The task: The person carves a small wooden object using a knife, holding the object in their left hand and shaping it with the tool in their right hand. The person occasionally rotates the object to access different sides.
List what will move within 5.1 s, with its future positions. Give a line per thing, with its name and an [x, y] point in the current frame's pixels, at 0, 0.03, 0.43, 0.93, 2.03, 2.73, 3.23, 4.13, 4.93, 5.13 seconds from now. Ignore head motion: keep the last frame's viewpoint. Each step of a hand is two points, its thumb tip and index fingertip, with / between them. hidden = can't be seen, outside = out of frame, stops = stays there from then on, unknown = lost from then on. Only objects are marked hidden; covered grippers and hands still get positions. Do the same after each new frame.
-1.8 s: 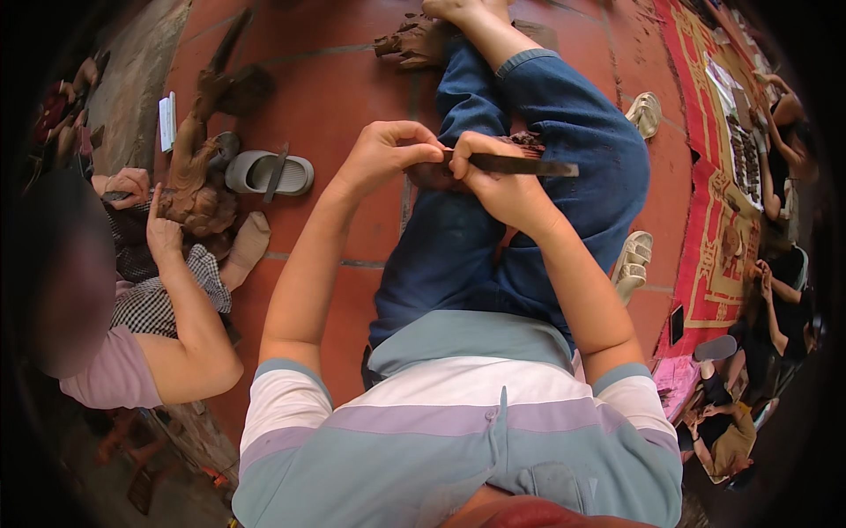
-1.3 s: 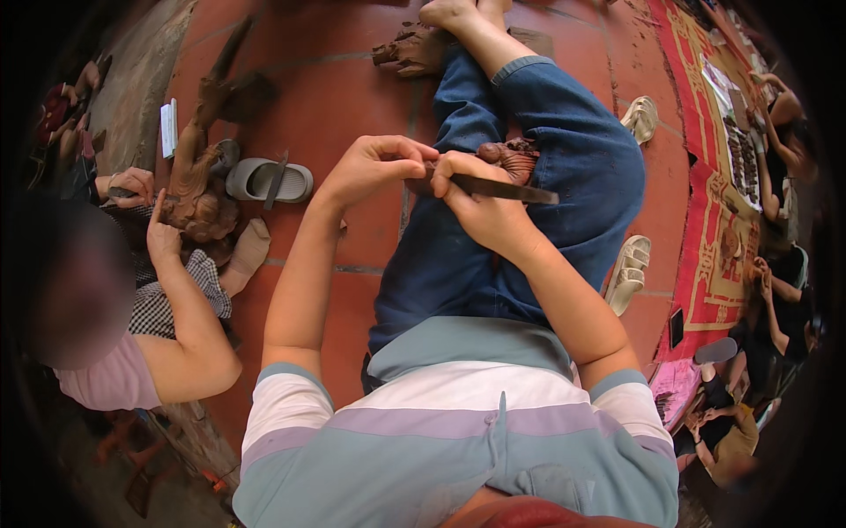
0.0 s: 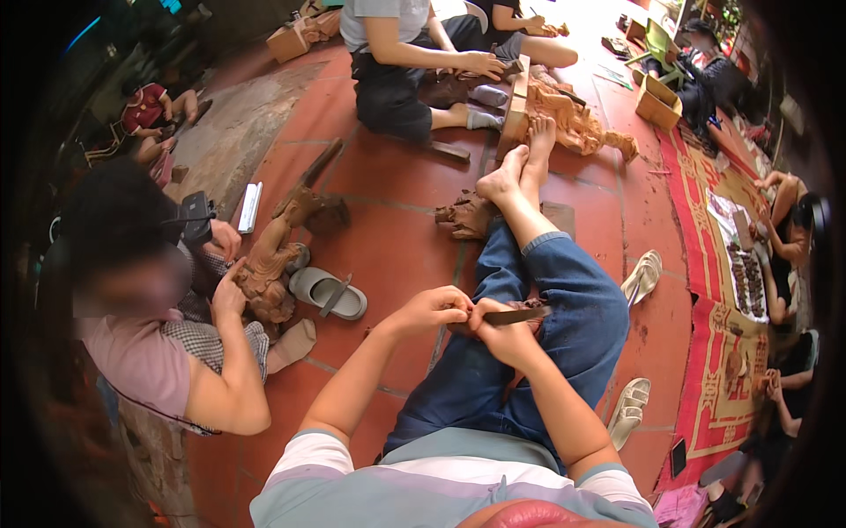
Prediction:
flat metal carving knife blade: [512, 315] [518, 310] [527, 302] [515, 315] [536, 291] [538, 291] [538, 296] [519, 307] [531, 317] [512, 316]
left hand: [468, 313]/[467, 314] [470, 314]/[468, 313] [477, 306]/[476, 305] [471, 314]/[468, 310] [492, 305]/[490, 302] [493, 308]/[490, 304] [491, 307]/[488, 306] [469, 309]/[468, 308] [432, 291]/[454, 294] [424, 292]/[452, 295]
right hand: [478, 318]/[479, 324] [481, 318]/[481, 323] [487, 312]/[488, 316] [478, 319]/[478, 324] [495, 305]/[501, 306] [497, 304]/[505, 303] [500, 311]/[500, 312] [480, 315]/[483, 321] [493, 317]/[489, 309] [481, 319]/[481, 316]

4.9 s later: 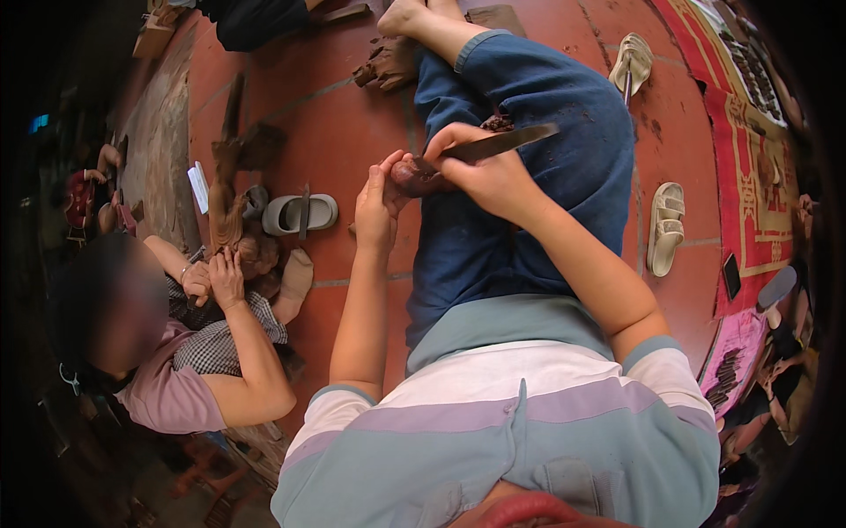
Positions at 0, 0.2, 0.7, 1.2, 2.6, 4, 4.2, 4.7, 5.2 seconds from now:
flat metal carving knife blade: [492, 145] [467, 154] [464, 164] [468, 135] [488, 209] [487, 222] [487, 215] [480, 221] [475, 215]
left hand: [369, 165]/[400, 155] [362, 171]/[399, 156] [364, 174]/[401, 155] [364, 178]/[403, 156] [430, 194]/[411, 157] [434, 205]/[399, 150] [439, 194]/[406, 155] [445, 198]/[410, 159] [438, 200]/[411, 160]
right hand: [442, 164]/[433, 157] [430, 173]/[428, 169] [428, 175]/[430, 178] [427, 165]/[435, 162] [439, 200]/[444, 204] [464, 218]/[451, 214] [462, 209]/[456, 211] [462, 210]/[455, 212] [455, 211]/[452, 216]

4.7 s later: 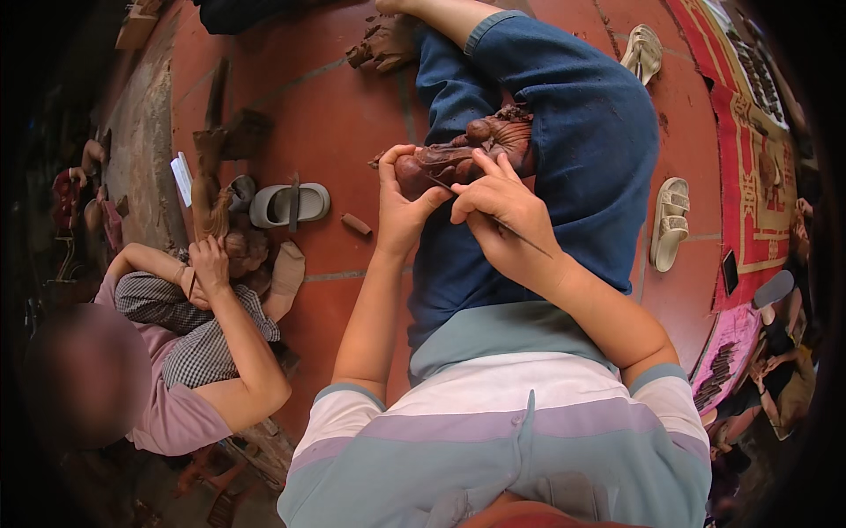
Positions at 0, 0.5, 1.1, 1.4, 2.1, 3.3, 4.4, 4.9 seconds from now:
flat metal carving knife blade: [492, 218] [486, 211] [497, 208] [493, 210] [486, 214] [491, 200] [685, 286] [679, 248]
dark reddish-brown carved wooden figurine: [463, 157] [462, 157] [466, 158] [465, 158] [463, 156] [461, 154] [582, 142] [569, 118]
left hand: [450, 190]/[410, 146] [444, 193]/[412, 148] [449, 187]/[412, 148] [445, 187]/[411, 146] [442, 187]/[412, 147] [434, 174]/[411, 145] [567, 120]/[555, 79] [510, 5]/[523, 14]
right hand: [472, 205]/[465, 208] [464, 206]/[462, 212] [476, 205]/[472, 207] [475, 204]/[473, 208] [466, 204]/[464, 210] [472, 192]/[470, 197] [683, 278]/[677, 252] [680, 244]/[674, 226]

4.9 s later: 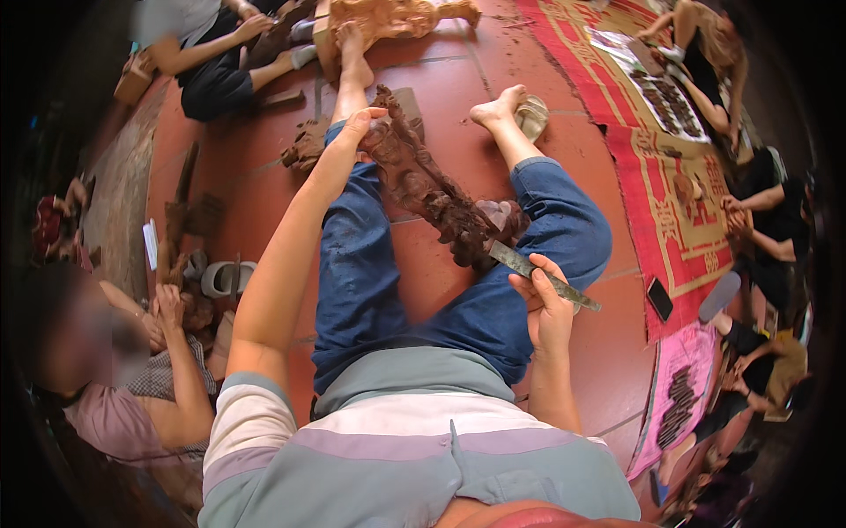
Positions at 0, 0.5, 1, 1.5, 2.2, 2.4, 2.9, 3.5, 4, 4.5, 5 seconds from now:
flat metal carving knife blade: [542, 276] [522, 228] [526, 237] [574, 264] [574, 243] [586, 248] [612, 232] [607, 226] [615, 272] [645, 313] [750, 331]
dark reddish-brown carved wooden figurine: [434, 193] [407, 196] [415, 210] [457, 179] [469, 173] [455, 183] stops
left hand: [362, 112]/[383, 115] [320, 140]/[349, 128] [377, 176]/[356, 146] [477, 136]/[464, 103] [472, 179]/[465, 116] [409, 233]/[414, 191] [336, 264]/[337, 255] [398, 301]/[403, 273] [336, 363]/[325, 360] [347, 287]/[342, 269] [245, 230]/[233, 226]
right hand: [540, 271]/[532, 258] [521, 223]/[511, 211] [529, 230]/[513, 215] [578, 260]/[568, 241] [580, 237]/[567, 222] [586, 241]/[578, 223] [604, 217]/[601, 198] [611, 205]/[597, 173] [594, 251]/[593, 229] [644, 301]/[616, 286] [730, 289]/[736, 273]

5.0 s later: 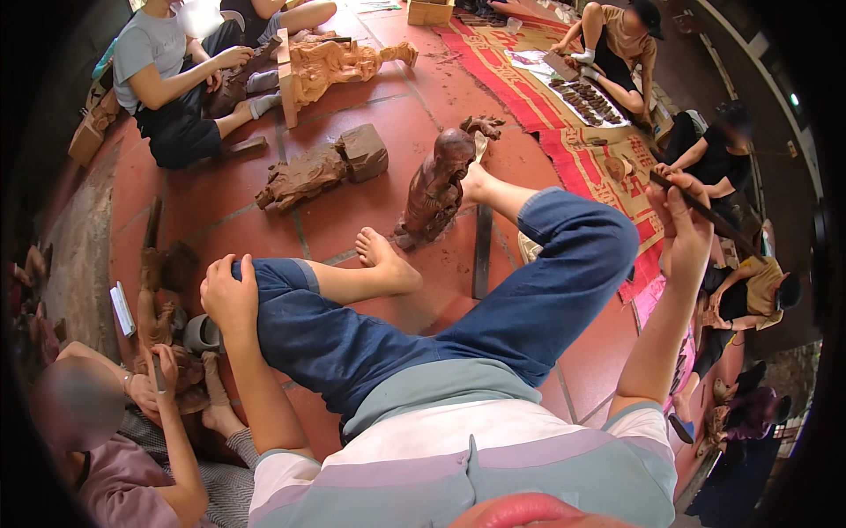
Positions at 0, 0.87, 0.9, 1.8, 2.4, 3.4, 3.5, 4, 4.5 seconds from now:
flat metal carving knife blade: [698, 209] [551, 77] [561, 72] [573, 76] [538, 73] [429, 73] [419, 86] [398, 92] [409, 75]
dark reddish-brown carved wooden figurine: [436, 189] [434, 189] [437, 190] [439, 196] [439, 194] [441, 200] [431, 208] [430, 209] [427, 201]
left hand: [244, 258]/[229, 257] [458, 171]/[451, 142] [459, 173]/[450, 142] [465, 157]/[450, 134] [434, 150]/[445, 142] [429, 147]/[436, 154] [428, 156]/[431, 156] [424, 151]/[427, 148] [422, 140]/[428, 136]
right hand: [671, 189]/[670, 178] [530, 100]/[517, 89] [540, 86]/[530, 79] [529, 78]/[524, 73] [502, 84]/[495, 83] [442, 135]/[438, 129] [441, 144]/[437, 137] [431, 144]/[426, 132] [431, 128]/[428, 123]

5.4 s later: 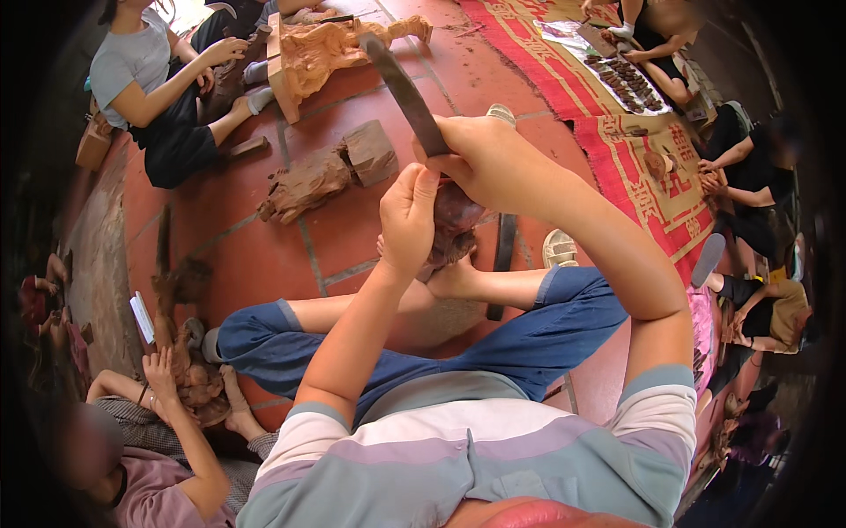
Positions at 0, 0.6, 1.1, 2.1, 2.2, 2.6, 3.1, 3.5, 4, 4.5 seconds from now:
flat metal carving knife blade: [407, 100] [410, 141] [408, 138] [467, 81] [554, 89] [573, 227] [557, 280] [573, 306] [523, 269] [528, 222]
dark reddish-brown carved wooden figurine: [452, 224] [446, 233] [447, 237] [449, 224] [451, 220] [450, 220] [455, 230] [421, 236] [425, 219] [437, 212]
left hand: [432, 179]/[439, 182] [445, 209]/[442, 192] [454, 202]/[452, 192] [436, 173]/[449, 168] [443, 185]/[452, 176] [443, 197]/[432, 167] [465, 199]/[453, 166] [415, 206]/[401, 161] [369, 182]/[380, 157] [433, 224]/[400, 154]
right hand: [436, 173]/[432, 162] [440, 200]/[433, 191] [438, 196]/[433, 188] [451, 132]/[449, 121] [503, 117]/[499, 102] [542, 217]/[537, 208] [540, 265]/[533, 257] [566, 288]/[555, 290] [499, 247]/[489, 243] [508, 214]/[505, 205]

